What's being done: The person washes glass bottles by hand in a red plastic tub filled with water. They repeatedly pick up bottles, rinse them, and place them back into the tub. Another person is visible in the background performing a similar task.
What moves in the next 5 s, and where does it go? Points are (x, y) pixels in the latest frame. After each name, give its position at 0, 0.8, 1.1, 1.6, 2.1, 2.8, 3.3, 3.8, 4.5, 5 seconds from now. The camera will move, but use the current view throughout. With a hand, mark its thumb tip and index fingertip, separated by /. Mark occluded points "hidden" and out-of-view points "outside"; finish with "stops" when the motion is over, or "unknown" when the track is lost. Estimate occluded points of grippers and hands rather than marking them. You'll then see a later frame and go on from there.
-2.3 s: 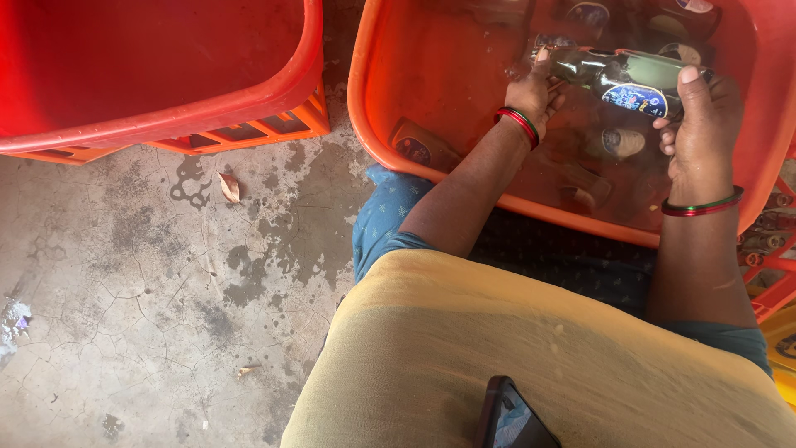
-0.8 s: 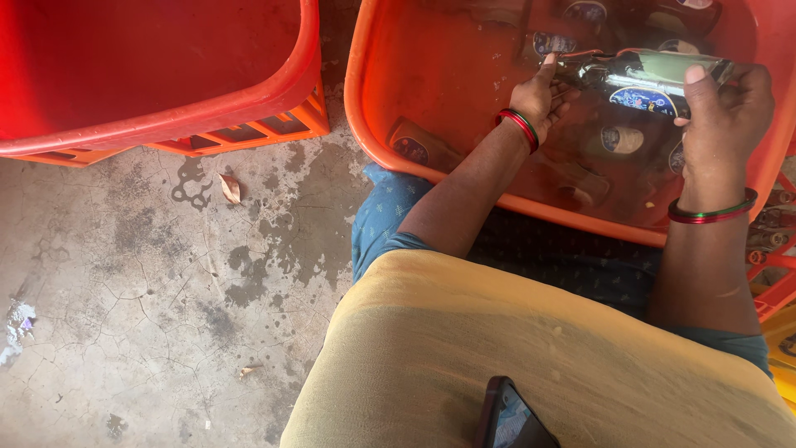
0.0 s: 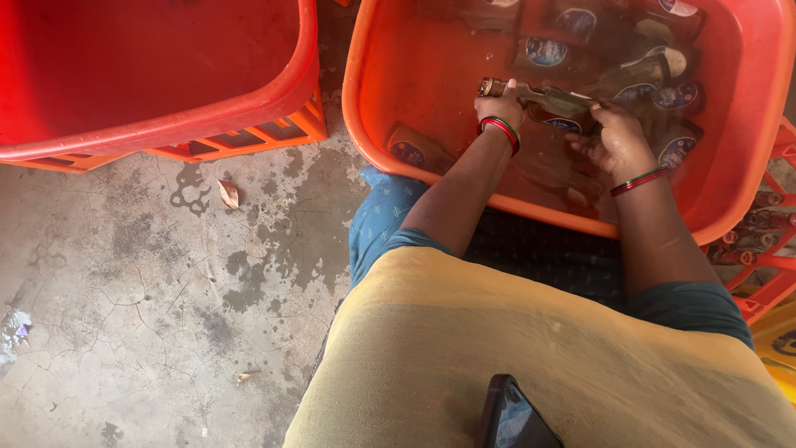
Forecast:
glass bottle with blue label: (550, 107) (549, 108) (545, 91) (608, 91) (595, 73) (623, 72) (623, 67) (585, 71) (606, 68) (607, 73)
left hand: (513, 81)/(497, 96) (515, 84)/(492, 105) (523, 55)/(495, 68) (575, 53)/(565, 47) (546, 33)/(549, 37) (545, 51)/(545, 70) (549, 44)/(546, 51) (520, 40)/(532, 54) (522, 43)/(542, 64) (513, 47)/(548, 73)
right hand: (595, 106)/(593, 98) (595, 107)/(587, 100) (594, 101)/(570, 111) (641, 78)/(596, 101) (672, 68)/(634, 84) (703, 55)/(705, 63) (706, 61)/(672, 75) (662, 61)/(638, 76) (674, 60)/(685, 63) (666, 78)/(688, 63)

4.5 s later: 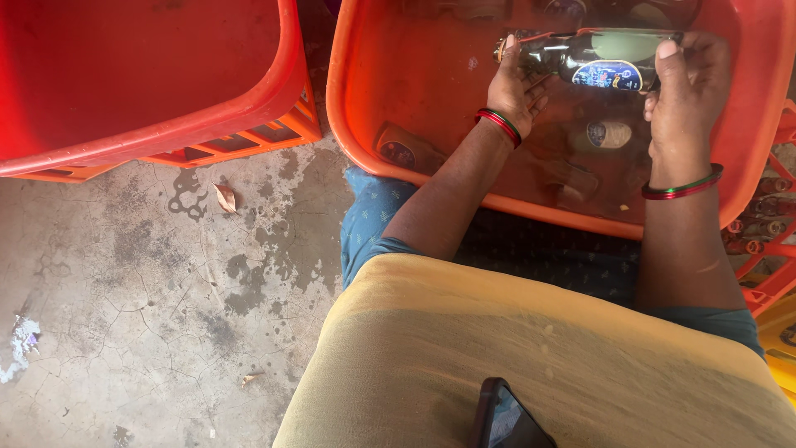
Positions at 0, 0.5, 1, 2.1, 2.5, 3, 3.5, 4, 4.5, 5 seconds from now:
glass bottle with blue label: (597, 60) (598, 64) (593, 64) (549, 96) (542, 97) (541, 100) (544, 102) (610, 89) (606, 87) (612, 72)
left hand: (509, 39)/(533, 59) (500, 43)/(539, 67) (507, 33)/(535, 50) (525, 64)/(511, 72) (519, 79)/(497, 91) (518, 82)/(498, 93) (523, 79)/(494, 88) (587, 56)/(578, 44) (589, 80)/(593, 49) (548, 49)/(558, 47)
right hand: (665, 48)/(677, 50) (657, 68)/(680, 51) (647, 89)/(674, 47) (592, 104)/(588, 88) (584, 104)/(584, 90) (583, 106)/(582, 93) (587, 105)/(582, 100) (642, 76)/(610, 76) (647, 87)/(621, 78) (689, 65)/(694, 47)

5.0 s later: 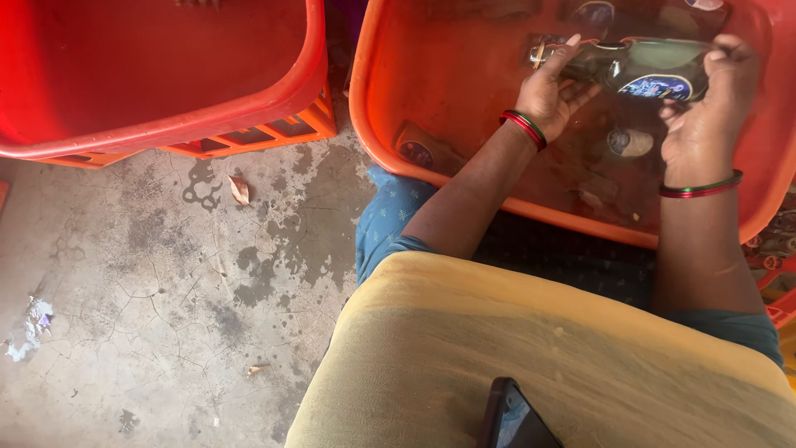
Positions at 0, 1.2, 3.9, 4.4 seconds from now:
glass bottle with blue label: (634, 68) (659, 67) (774, 265) (753, 255)
left hand: (570, 44)/(580, 42) (564, 41)/(591, 54) unknown
right hand: (715, 64)/(722, 45) (726, 63)/(754, 35) outside (727, 264)/(754, 248)

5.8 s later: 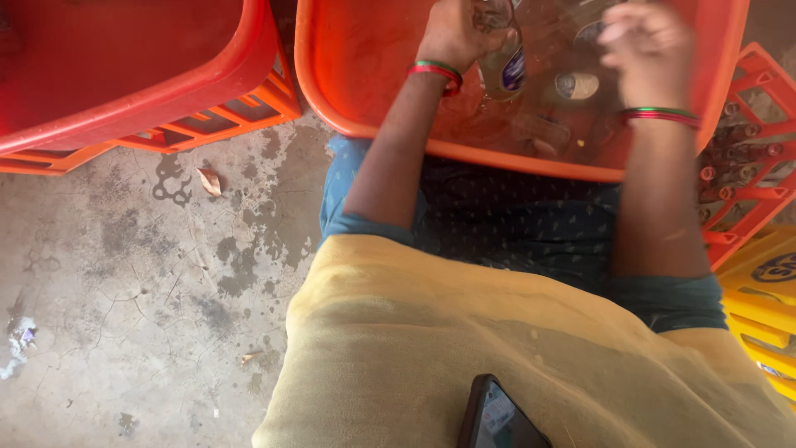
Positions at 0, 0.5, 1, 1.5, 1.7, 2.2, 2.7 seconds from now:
glass bottle with blue and white label: (500, 52) (531, 36) (576, 49) (598, 41) (612, 38) (603, 33) (625, 35)
left hand: (510, 33)/outside outside (512, 2)/outside (505, 23)/(504, 16) (511, 7)/outside (522, 13)/(523, 3) (535, 11)/(529, 1)
right hand: (613, 29)/(617, 17) (600, 20)/(579, 23) (707, 27)/(644, 48) (687, 9)/(646, 30) (681, 13)/(631, 41) (684, 17)/(627, 44) (716, 24)/(662, 26)

